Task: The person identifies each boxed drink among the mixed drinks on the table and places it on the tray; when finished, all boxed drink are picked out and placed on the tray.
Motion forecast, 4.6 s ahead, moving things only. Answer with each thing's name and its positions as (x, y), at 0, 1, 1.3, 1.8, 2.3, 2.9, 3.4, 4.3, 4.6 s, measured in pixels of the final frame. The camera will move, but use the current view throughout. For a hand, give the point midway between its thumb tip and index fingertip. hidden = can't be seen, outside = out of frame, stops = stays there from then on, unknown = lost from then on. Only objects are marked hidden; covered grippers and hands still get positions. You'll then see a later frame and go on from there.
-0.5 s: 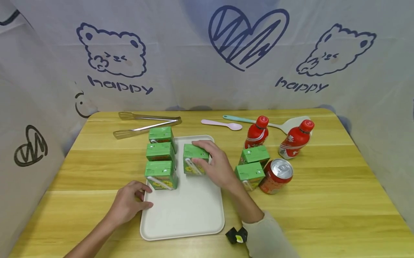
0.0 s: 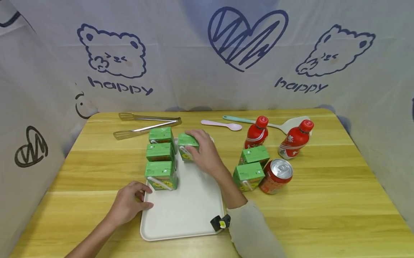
green drink carton: (188, 147) (187, 140) (187, 139) stops
right hand: (185, 138) (184, 130) (184, 130) (184, 126) (186, 138) (222, 151) (250, 146) (253, 153) (253, 152)

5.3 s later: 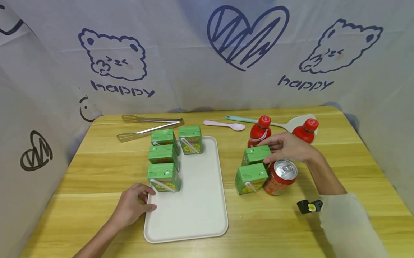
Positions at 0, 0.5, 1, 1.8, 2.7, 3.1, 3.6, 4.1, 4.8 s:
green drink carton: (257, 156) (257, 154) (255, 151) (237, 147) (200, 156) (191, 158) stops
right hand: (256, 153) (257, 151) (254, 147) (237, 142) (202, 147) (192, 149) (191, 147) (191, 146) (203, 148)

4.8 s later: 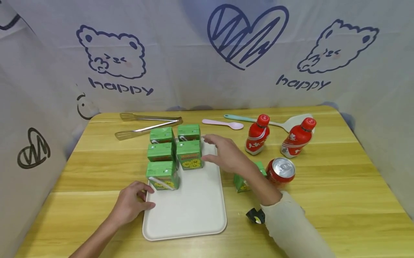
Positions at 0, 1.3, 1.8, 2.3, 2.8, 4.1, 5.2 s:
green drink carton: (246, 180) (250, 176) (249, 177) (247, 175) (243, 173) (206, 174) hidden
right hand: (202, 146) (244, 169) (243, 171) (242, 168) (239, 166) (200, 167) unknown

